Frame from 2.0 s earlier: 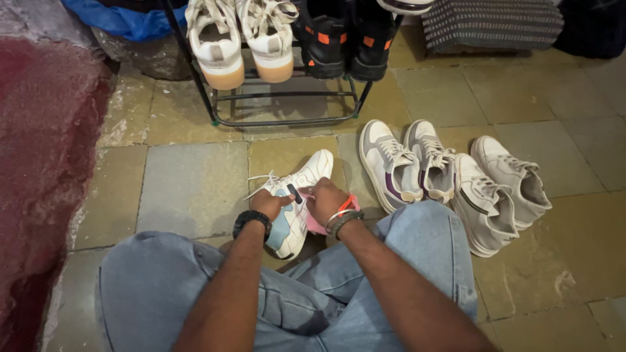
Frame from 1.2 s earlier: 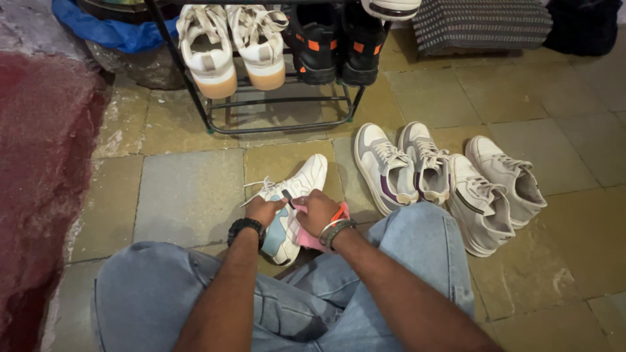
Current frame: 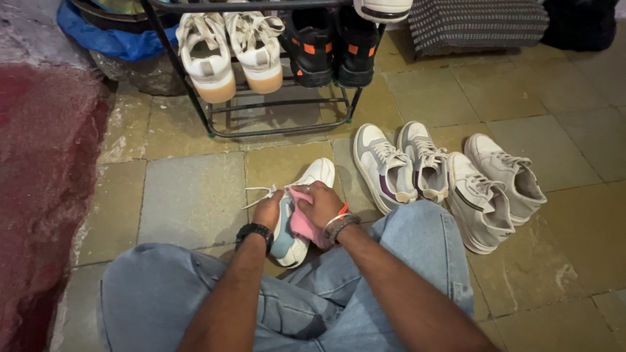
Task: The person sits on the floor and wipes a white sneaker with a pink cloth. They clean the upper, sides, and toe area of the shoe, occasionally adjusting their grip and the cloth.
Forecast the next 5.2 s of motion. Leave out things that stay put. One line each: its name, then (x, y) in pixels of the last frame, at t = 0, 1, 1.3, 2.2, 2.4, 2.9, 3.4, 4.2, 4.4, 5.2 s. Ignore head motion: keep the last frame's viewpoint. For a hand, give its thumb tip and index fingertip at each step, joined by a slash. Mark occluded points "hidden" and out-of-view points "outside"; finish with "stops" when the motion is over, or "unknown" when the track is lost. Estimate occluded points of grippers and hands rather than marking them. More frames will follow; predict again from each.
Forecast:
pink cloth: (302, 222) (298, 231) (303, 251) (303, 250) (300, 239) (305, 226) (315, 208) (316, 216) (313, 219) (320, 204)
left hand: (280, 190)/(279, 201) (279, 184)/(293, 193) (282, 184)/(290, 193) (279, 181)/(288, 195) (277, 181)/(287, 195) (290, 187)/(292, 201) (291, 205)/(289, 206) (295, 203)/(294, 200) (297, 205)/(295, 204) (297, 203)/(292, 207)
right hand: (298, 201)/(294, 186) (290, 213)/(283, 200) (285, 234)/(276, 223) (285, 234)/(275, 230) (286, 220)/(279, 213) (296, 203)/(294, 196) (313, 189)/(307, 178) (312, 194)/(307, 183) (310, 200)/(302, 191) (320, 183)/(315, 174)

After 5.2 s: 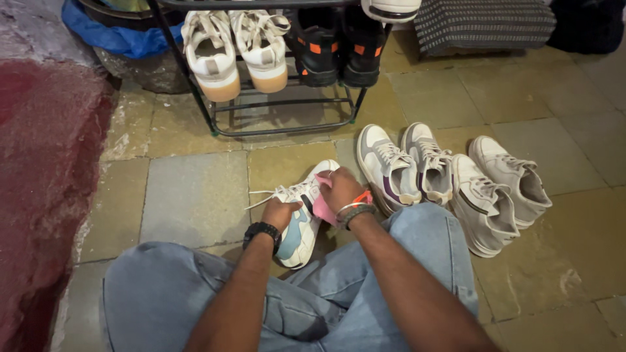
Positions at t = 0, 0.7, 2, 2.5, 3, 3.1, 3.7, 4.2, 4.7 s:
white sneaker with light blue panels: (303, 210) (303, 209) (273, 184) stops
pink cloth: (324, 205) (321, 220) (316, 252) (312, 223) (314, 240) (315, 241) (305, 240) (312, 252) (322, 251)
left hand: (301, 203)/(295, 208) (300, 202)/(298, 203) (264, 187)/(266, 186) (287, 193)/(277, 197) (283, 197)/(271, 203) (283, 197)/(272, 202) (281, 191)/(285, 194) stops
right hand: (324, 184)/(319, 175) (322, 198)/(319, 184) (301, 235)/(292, 227) (306, 205)/(303, 193) (304, 216)/(299, 205) (306, 217)/(300, 208) (291, 224)/(286, 210) (296, 238)/(286, 228) (303, 237)/(297, 230)

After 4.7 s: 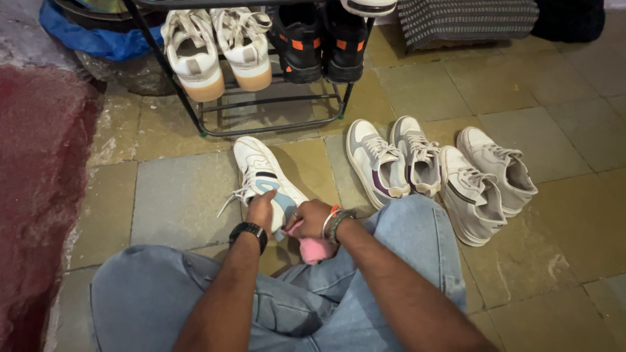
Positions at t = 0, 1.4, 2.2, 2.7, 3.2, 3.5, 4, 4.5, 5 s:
white sneaker with light blue panels: (266, 182) (260, 183) (263, 184) (262, 181) (265, 182) (264, 182) (263, 185) (284, 201) (281, 204)
pink cloth: (314, 248) (307, 223) (313, 238) (307, 221) (318, 244) (318, 235) (319, 228) (320, 230) (316, 238)
left hand: (273, 190)/(274, 193) (274, 191)/(269, 195) (274, 195)/(268, 204) (276, 193)/(268, 205) (275, 192)/(269, 201) (274, 192)/(266, 201) (276, 193)/(263, 201) (288, 216)/(279, 207) (281, 217)/(263, 213)
right hand: (294, 235)/(288, 228) (301, 206)/(295, 196) (298, 218)/(293, 210) (303, 205)/(295, 194) (303, 226)/(309, 222) (307, 216)/(304, 209) (304, 209)/(299, 204) (304, 218)/(300, 208) (297, 223)/(298, 218)

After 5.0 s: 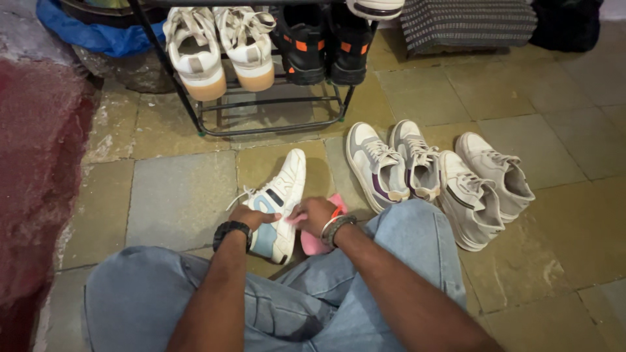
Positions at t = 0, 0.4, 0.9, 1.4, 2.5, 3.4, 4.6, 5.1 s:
pink cloth: (314, 241) (312, 247) (309, 254) (307, 260) (305, 214) (306, 224) (329, 188) (309, 206)
left hand: (278, 219)/(260, 214) (274, 215)/(255, 214) (276, 215)/(250, 216) (276, 216)/(251, 217) (272, 203)/(256, 211) (278, 200)/(261, 208) (279, 199)/(266, 197) (280, 194)/(264, 200)
right hand: (294, 225)/(295, 220) (294, 237)/(287, 229) (286, 243)/(280, 241) (284, 253)/(280, 252) (297, 195)/(286, 190) (307, 193)/(295, 186) (296, 202)/(293, 192) (307, 191)/(304, 177)

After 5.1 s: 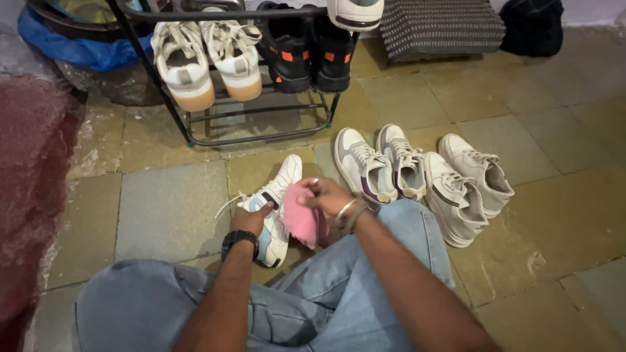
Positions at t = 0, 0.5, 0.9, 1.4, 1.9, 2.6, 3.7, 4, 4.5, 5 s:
pink cloth: (301, 215) (313, 199) (319, 179) (289, 220) (290, 231) (335, 204) (329, 219) (320, 224) (319, 227) (316, 228)
left hand: (272, 205)/(256, 212) (269, 206)/(257, 209) (268, 204)/(256, 206) (267, 205)/(256, 211) (274, 204)/(260, 206) (286, 206)/(260, 199) (278, 208)/(243, 203) stops
right hand: (298, 201)/(295, 187) (314, 165)/(324, 175) (301, 181)/(289, 168) (299, 226)/(281, 220) (303, 229)/(285, 228) (329, 178)/(326, 172) (316, 199)/(311, 195) (307, 204)/(300, 203) (306, 209)/(297, 209) (301, 213)/(293, 212)

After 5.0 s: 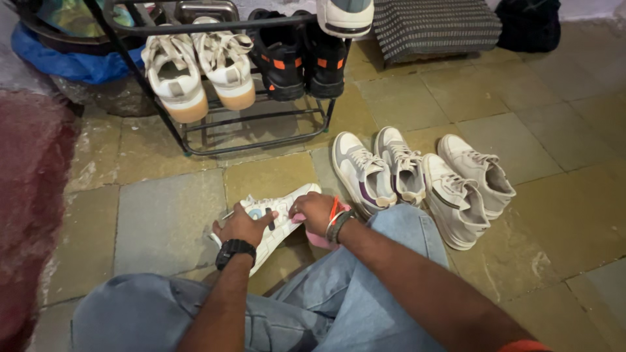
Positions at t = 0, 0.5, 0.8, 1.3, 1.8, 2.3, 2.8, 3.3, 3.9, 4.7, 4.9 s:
pink cloth: (317, 234) (329, 217) (318, 232) (316, 228) (302, 246) (323, 231) (294, 267) (307, 241) (312, 257) stops
left hand: (276, 215)/(239, 205) (279, 218)/(242, 205) (275, 215)/(240, 206) (273, 215)/(240, 207) (272, 225)/(236, 210) (262, 226)/(238, 208) stops
right hand: (300, 219)/(293, 217) (316, 189)/(316, 184) (303, 212)/(296, 209) (299, 202)/(299, 197) (283, 227)/(277, 224) (277, 237)/(271, 232) (264, 248)/(261, 243) (263, 249)/(255, 244) (280, 235)/(280, 229) (274, 241)/(271, 236) (281, 241)/(280, 235)

